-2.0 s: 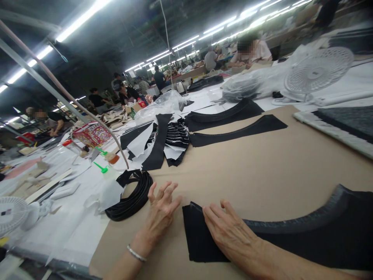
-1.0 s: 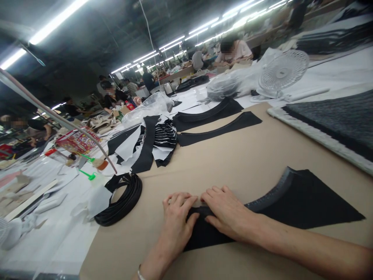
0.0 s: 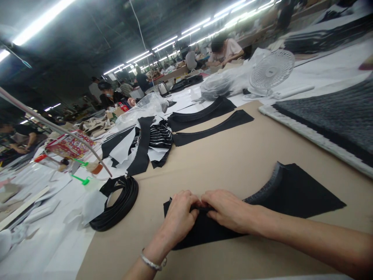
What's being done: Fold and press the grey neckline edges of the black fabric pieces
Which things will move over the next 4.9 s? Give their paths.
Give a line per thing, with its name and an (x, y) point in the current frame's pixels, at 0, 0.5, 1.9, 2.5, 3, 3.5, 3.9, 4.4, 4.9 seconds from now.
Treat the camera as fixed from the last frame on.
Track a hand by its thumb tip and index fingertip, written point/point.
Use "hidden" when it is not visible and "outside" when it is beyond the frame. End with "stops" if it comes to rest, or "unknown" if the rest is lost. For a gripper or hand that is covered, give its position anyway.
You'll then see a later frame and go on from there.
black curved neckline fabric piece: (242, 218) (241, 216) (247, 217) (248, 217) (248, 219) (252, 219) (254, 218) stops
left hand: (194, 210)/(203, 210) (194, 209)/(208, 206) (199, 222)/(213, 207) (208, 224)/(223, 210) (214, 221)/(230, 208) (231, 217)/(239, 207) (238, 220)/(245, 211) (239, 216)/(253, 209) (243, 220)/(252, 205)
right hand: (213, 213)/(207, 213) (214, 209)/(208, 212) (234, 210)/(235, 214) (247, 211)/(245, 212) (247, 214)/(245, 212) (256, 218)/(247, 203) (260, 214)/(255, 209) (265, 206)/(259, 208) (272, 202)/(273, 207)

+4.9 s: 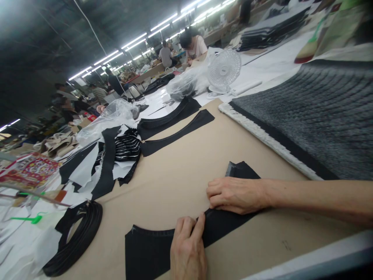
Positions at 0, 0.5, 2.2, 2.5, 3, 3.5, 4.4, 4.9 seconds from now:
black curved neckline fabric piece: (205, 229) (207, 227) (199, 252) (200, 255) (198, 254) (186, 255) (180, 256) (179, 256)
left hand: (195, 231)/(205, 212) (198, 230)/(210, 212) (160, 264)/(174, 235) (161, 272)/(178, 240) (175, 267)/(187, 241) (189, 243)/(190, 227) (205, 252)/(211, 230) (203, 252)/(212, 231)
right hand: (217, 208)/(219, 213) (223, 202)/(225, 209) (223, 229)/(222, 228) (223, 231)/(224, 233) (225, 232)/(223, 230) (218, 234)/(212, 229) (224, 223)/(228, 231) (231, 228)/(233, 231)

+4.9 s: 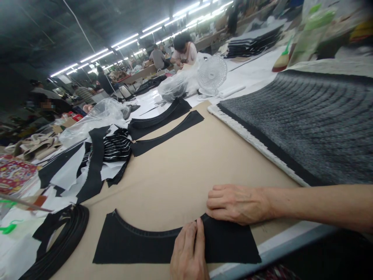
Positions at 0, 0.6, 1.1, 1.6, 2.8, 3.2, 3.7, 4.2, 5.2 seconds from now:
black curved neckline fabric piece: (169, 248) (168, 257) (173, 251) (178, 250) (177, 245) (175, 245) (169, 247) (158, 253) (148, 263)
left hand: (192, 242)/(201, 222) (196, 236)/(201, 217) (206, 218)/(218, 205) (211, 213)/(221, 205) (221, 222)/(223, 200) (220, 223)/(224, 200) (223, 223)/(224, 201) (225, 231)/(226, 208) (198, 244)/(202, 221)
right hand: (217, 218)/(219, 220) (219, 217)/(208, 213) (225, 207)/(220, 203) (229, 202)/(222, 199) (239, 194)/(231, 200) (242, 196)/(230, 200) (248, 190)/(227, 192) (239, 211)/(219, 207) (228, 222)/(206, 223)

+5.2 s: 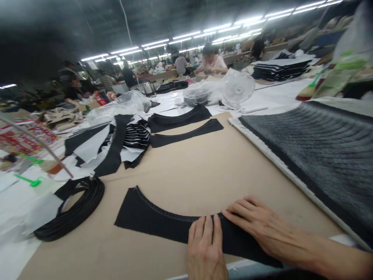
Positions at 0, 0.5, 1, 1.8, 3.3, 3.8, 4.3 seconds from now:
black curved neckline fabric piece: (188, 231) (194, 230) (198, 166) (182, 133) (243, 132) stops
left hand: (216, 237)/(221, 217) (130, 202)/(125, 197) (146, 159)/(142, 158) (169, 141)/(171, 138) outside outside outside

